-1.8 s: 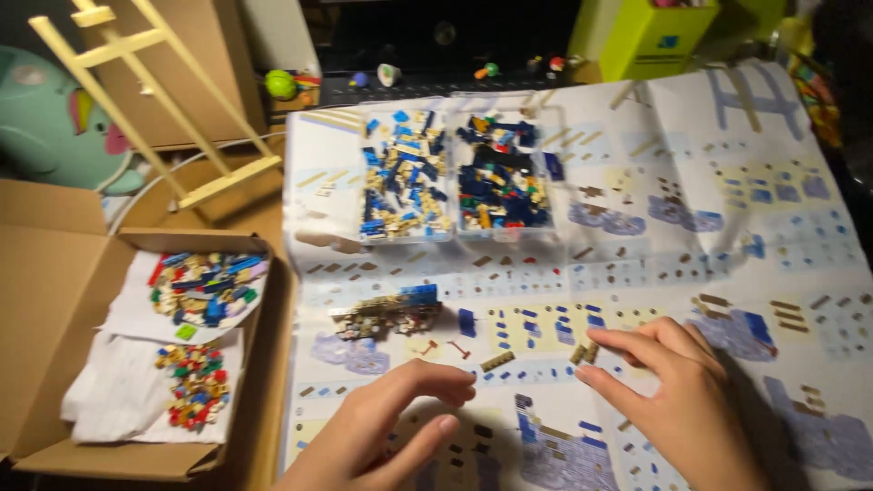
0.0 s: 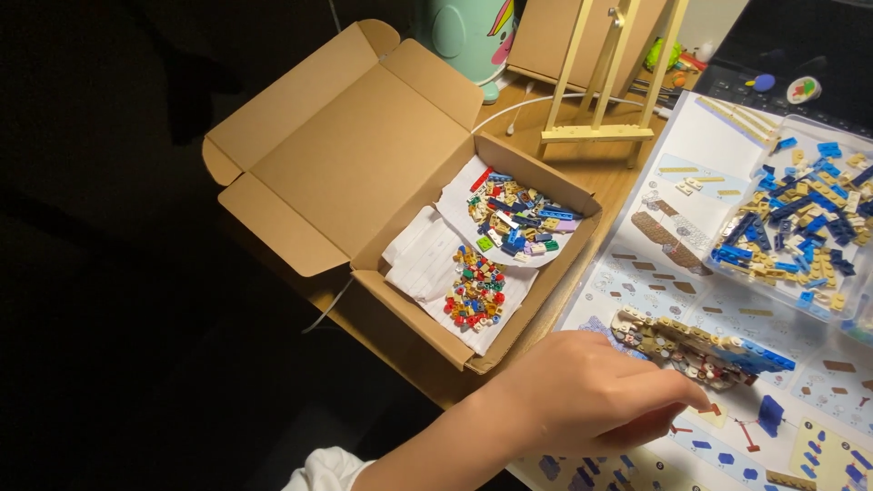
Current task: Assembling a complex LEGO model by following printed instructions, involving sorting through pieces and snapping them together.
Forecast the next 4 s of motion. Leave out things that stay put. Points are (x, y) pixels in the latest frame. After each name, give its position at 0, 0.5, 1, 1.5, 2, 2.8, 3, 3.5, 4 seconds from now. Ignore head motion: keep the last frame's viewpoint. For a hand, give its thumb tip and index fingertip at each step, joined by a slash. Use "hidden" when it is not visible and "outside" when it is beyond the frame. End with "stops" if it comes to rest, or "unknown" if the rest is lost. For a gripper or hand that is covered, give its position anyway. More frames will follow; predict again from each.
left hand: (666, 405)/(694, 398) (670, 409)/(690, 398) (662, 404)/(693, 403) (672, 407)/(698, 409) (671, 413)/(700, 409) (671, 416)/(701, 418) stops

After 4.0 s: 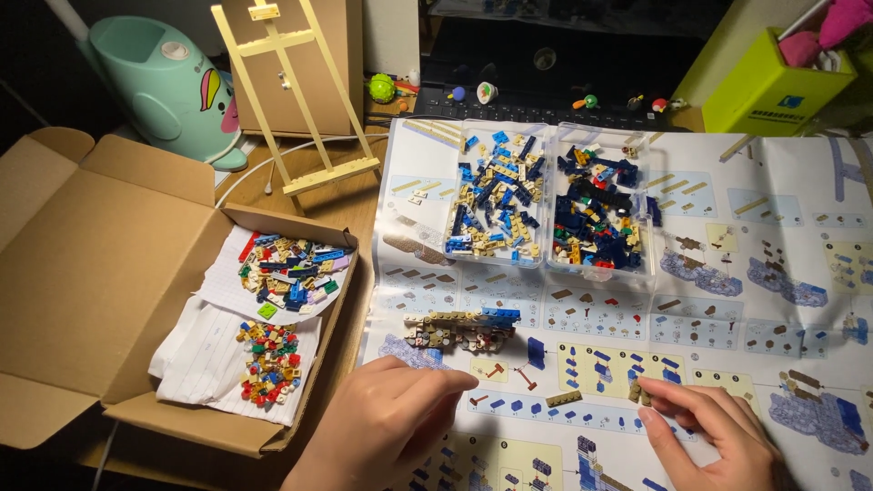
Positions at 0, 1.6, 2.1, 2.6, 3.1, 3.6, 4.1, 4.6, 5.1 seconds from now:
left hand: (447, 399)/(469, 387) (460, 402)/(475, 392) (434, 439)/(449, 449) (153, 424)/(177, 398) (198, 382)/(229, 377) (209, 373)/(236, 374) (213, 378)/(241, 374) (196, 374)/(229, 376) (209, 382)/(236, 374)

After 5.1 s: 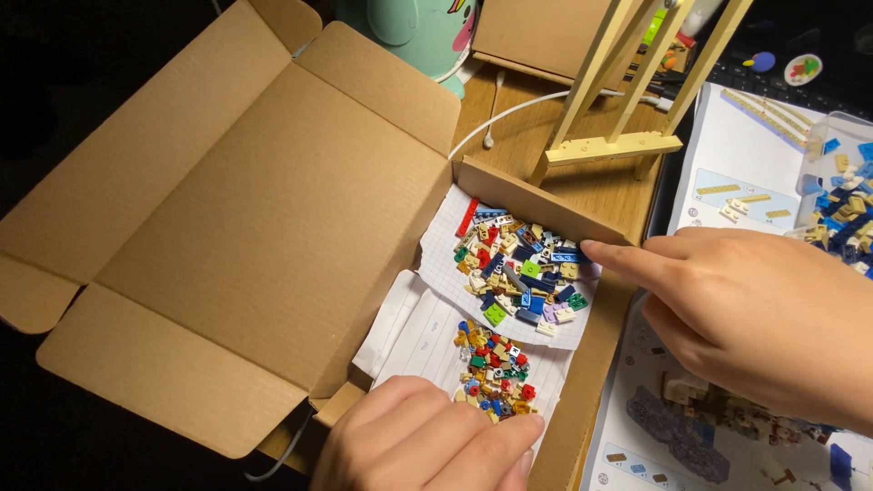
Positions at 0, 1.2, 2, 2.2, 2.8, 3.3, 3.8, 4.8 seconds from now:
left hand: (515, 440)/(530, 425) (535, 443)/(558, 428) outside outside outside outside outside/(795, 481) outside
right hand: (660, 296)/(596, 244) (563, 264)/(560, 241) outside outside outside outside outside outside

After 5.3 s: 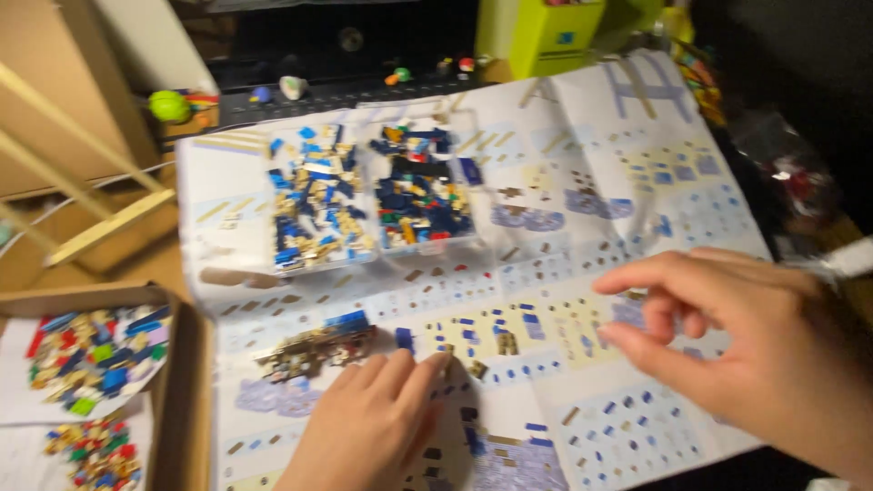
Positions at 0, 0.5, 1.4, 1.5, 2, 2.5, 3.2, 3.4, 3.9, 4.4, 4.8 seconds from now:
left hand: (435, 409)/(445, 354) (462, 392)/(439, 368) (454, 384)/(442, 363) (453, 385)/(441, 364) (435, 382)/(431, 372) (440, 396)/(442, 363) (437, 401)/(443, 369) (422, 401)/(436, 365) (429, 392)/(435, 360) (436, 396)/(444, 364) (470, 407)/(449, 371)
right hand: (612, 331)/(604, 293) (448, 181)/(436, 182) (352, 168)/(367, 174) (355, 171)/(381, 173) (369, 159)/(382, 170) (377, 164)/(407, 183) (538, 366)/(539, 362) (545, 367)/(550, 346) (536, 366)/(538, 344) (593, 335)/(574, 296) (472, 176)/(464, 169)

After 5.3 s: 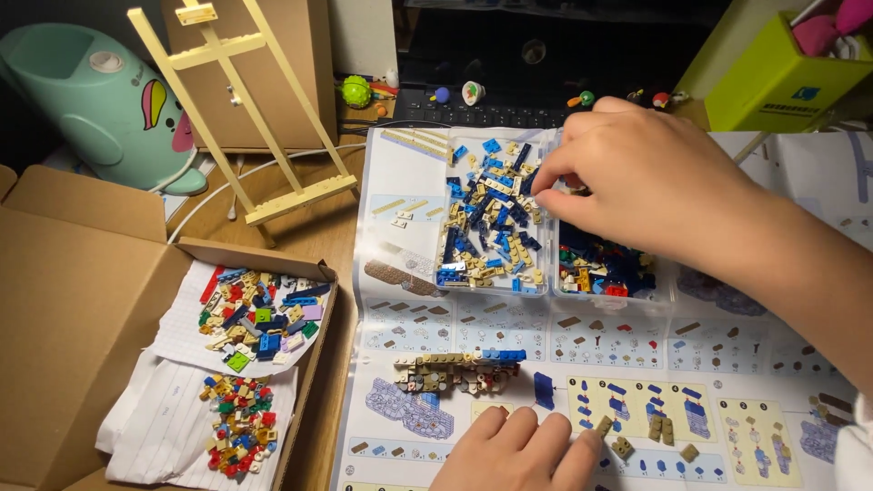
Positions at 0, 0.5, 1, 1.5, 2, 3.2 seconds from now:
tiny white LEGO piece: hidden hidden (650, 250) (720, 426) (708, 428) hidden
left hand: (608, 461)/(589, 434) (589, 462)/(587, 438) (583, 468)/(589, 433) (559, 474)/(571, 419) (546, 456)/(576, 421) outside/(602, 425)
right hand: (544, 195)/(548, 200) (543, 195)/(559, 191) (677, 256)/(671, 271) (727, 437)/(729, 436) (706, 431)/(722, 440) (738, 455)/(714, 410)

